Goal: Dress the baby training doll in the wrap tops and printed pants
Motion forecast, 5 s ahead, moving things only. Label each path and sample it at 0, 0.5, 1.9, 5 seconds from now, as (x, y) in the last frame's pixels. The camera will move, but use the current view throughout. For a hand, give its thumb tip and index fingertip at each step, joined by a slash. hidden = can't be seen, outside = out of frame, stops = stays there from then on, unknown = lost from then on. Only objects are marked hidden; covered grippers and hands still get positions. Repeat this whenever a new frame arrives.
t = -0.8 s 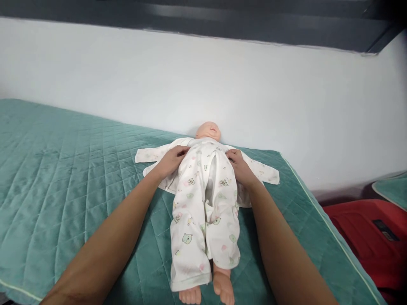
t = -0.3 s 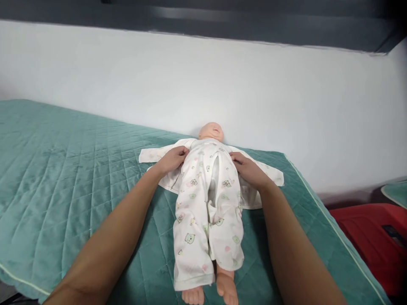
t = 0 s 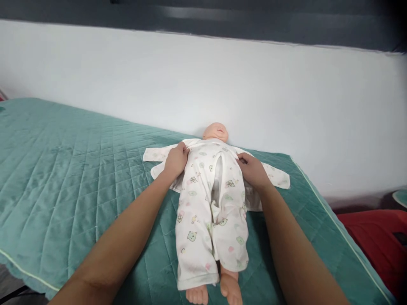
left hand: (188, 149)/(187, 153) (189, 152)/(188, 154) (201, 154)/(204, 160) unknown

